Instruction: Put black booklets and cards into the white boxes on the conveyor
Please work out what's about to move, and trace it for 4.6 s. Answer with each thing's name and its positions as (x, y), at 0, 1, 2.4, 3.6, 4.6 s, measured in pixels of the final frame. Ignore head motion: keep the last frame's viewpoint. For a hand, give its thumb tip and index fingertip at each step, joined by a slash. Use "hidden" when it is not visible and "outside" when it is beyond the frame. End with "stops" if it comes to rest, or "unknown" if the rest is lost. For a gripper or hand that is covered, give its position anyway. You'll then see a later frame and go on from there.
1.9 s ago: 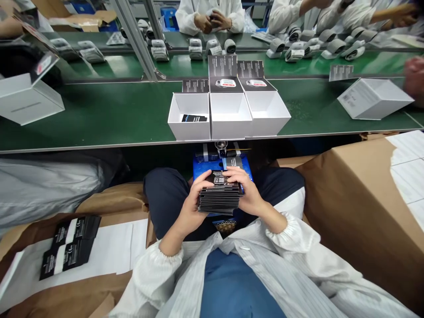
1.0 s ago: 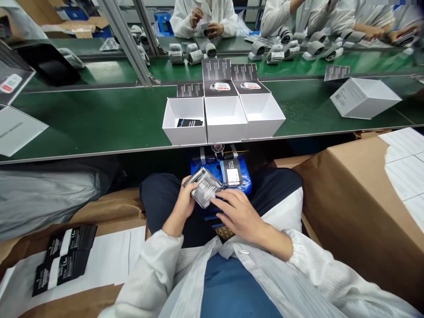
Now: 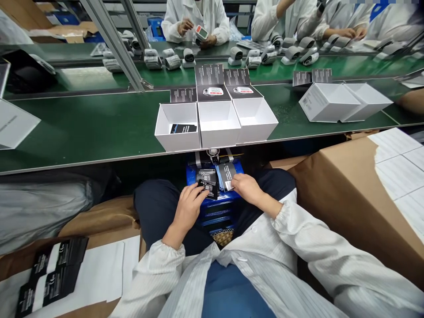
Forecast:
black booklet with card: (225, 176) (214, 123) (217, 124) stops
left hand: (198, 197)/(210, 191) (209, 176)/(203, 161) (194, 163)/(194, 156) unknown
right hand: (232, 185)/(233, 188) (225, 127)/(220, 125) (229, 121)/(226, 115) (221, 167)/(217, 154) (227, 188)/(231, 189)

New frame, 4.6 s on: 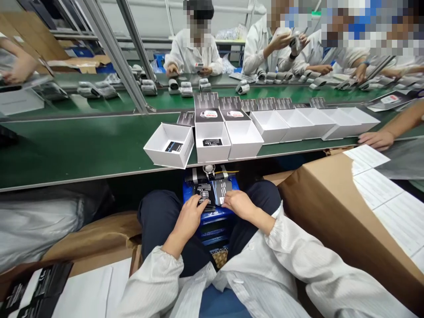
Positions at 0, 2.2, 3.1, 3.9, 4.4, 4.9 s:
white box with black lid: (269, 126) (270, 110) (151, 147) stops
white box with black lid: (293, 125) (289, 115) (188, 143) stops
white box with black lid: (315, 123) (312, 111) (219, 138) stops
white box with black lid: (339, 123) (337, 105) (249, 138) stops
white box with black lid: (360, 120) (354, 106) (279, 131) stops
black booklet with card: hidden hidden hidden (221, 191) (154, 150) (158, 148)
left hand: (196, 208)/(207, 201) (272, 129)/(274, 117) (182, 157)/(176, 149) (195, 209)/(206, 204) (164, 197)/(165, 191) (195, 208)/(207, 200)
right hand: (223, 204)/(227, 204) (336, 117)/(342, 115) (261, 135)/(262, 131) (221, 200)/(219, 201) (157, 151)/(150, 144) (226, 201)/(225, 203)

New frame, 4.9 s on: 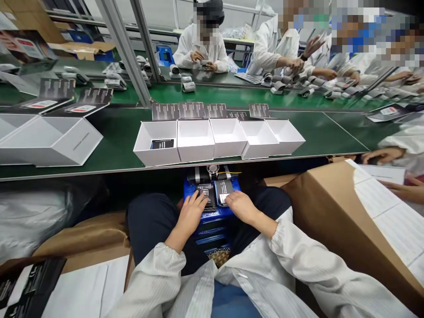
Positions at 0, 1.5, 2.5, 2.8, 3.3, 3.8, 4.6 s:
black booklet with card: (224, 190) (198, 141) stops
black booklet with card: hidden (224, 191) (224, 137) stops
black booklet with card: hidden hidden hidden hidden (224, 191) (254, 123) (254, 138)
left hand: (196, 207)/(208, 199) (196, 205)/(208, 201) (205, 197)/(210, 186) (199, 208)/(209, 203) (201, 208)/(210, 203) (221, 187)/(224, 175) (199, 211)/(211, 204)
right hand: (228, 201)/(227, 203) (227, 204)/(228, 205) (231, 144)/(228, 142) (227, 205)/(227, 202) (230, 198)/(230, 199) (274, 139)/(263, 134) (229, 198)/(233, 200)

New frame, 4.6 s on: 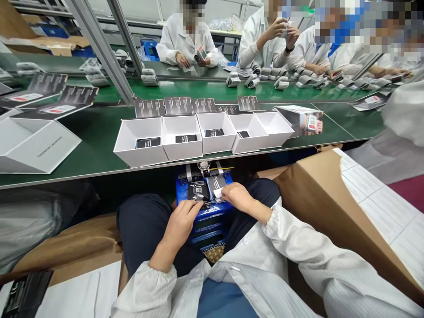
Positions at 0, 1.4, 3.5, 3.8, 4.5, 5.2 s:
white box with black lid: (216, 132) (216, 132) hidden outside hidden hidden
white box with black lid: (247, 132) (247, 132) hidden outside (15, 159) hidden
white box with black lid: (274, 128) (274, 128) hidden (61, 138) (63, 155) hidden
white box with black lid: (300, 120) (300, 120) hidden (126, 134) (113, 143) (113, 143)
white box with black lid: hidden (319, 118) (319, 118) (290, 123) (220, 136) (220, 136)

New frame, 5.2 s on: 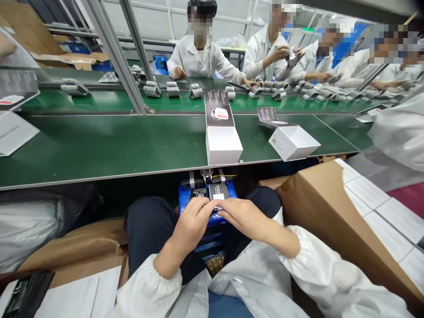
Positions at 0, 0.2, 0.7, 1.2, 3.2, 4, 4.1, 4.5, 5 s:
white box with black lid: (293, 142) (293, 142) (281, 134) (64, 151) stops
white box with black lid: hidden hidden hidden hidden (224, 144) (226, 146) (226, 146) (224, 138) (144, 144)
white box with black lid: hidden hidden hidden hidden hidden hidden hidden (293, 124) (274, 139)
black booklet with card: (217, 208) (226, 145) (222, 141) (222, 141) hidden hidden hidden hidden hidden
black booklet with card: hidden hidden hidden hidden hidden (216, 201) (219, 193) (229, 143) (147, 147)
left hand: (206, 208)/(217, 199) (210, 188)/(211, 174) (211, 166)/(213, 151) (189, 207)/(197, 195) (48, 172)/(59, 163) (204, 210)/(217, 201) (210, 196)/(220, 183) (229, 150)/(231, 135) (134, 161)/(138, 154)
right hand: (224, 206)/(215, 202) (233, 160)/(221, 153) (278, 145)/(272, 147) (223, 201)/(223, 198) (219, 164)/(215, 156) (222, 208)/(216, 207) (227, 202)/(215, 194) (240, 145)/(234, 137) (268, 150)/(272, 155)

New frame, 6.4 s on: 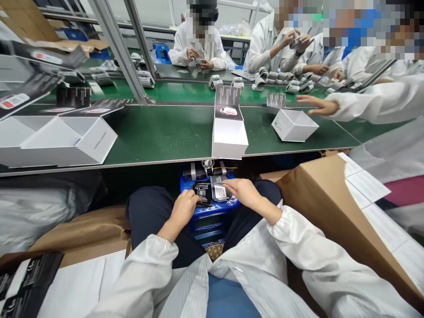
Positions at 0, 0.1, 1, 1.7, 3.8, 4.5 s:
white box with black lid: (230, 138) (230, 138) (208, 138) (98, 139) hidden hidden
white box with black lid: (295, 125) (295, 125) (287, 123) (237, 137) (134, 135) (136, 138)
white box with black lid: hidden hidden hidden hidden (244, 133) (231, 136)
black booklet with card: (219, 187) (219, 187) (210, 138) (104, 139) hidden hidden
left hand: (194, 199)/(199, 201) (194, 200)/(199, 201) (198, 147)/(212, 141) (177, 192)/(185, 183) (132, 149)/(135, 141) (194, 202)/(205, 196)
right hand: (224, 186)/(220, 185) (224, 187)/(219, 186) (291, 124)/(292, 132) (220, 177)/(215, 174) (241, 141)/(238, 134) (224, 194)/(223, 196)

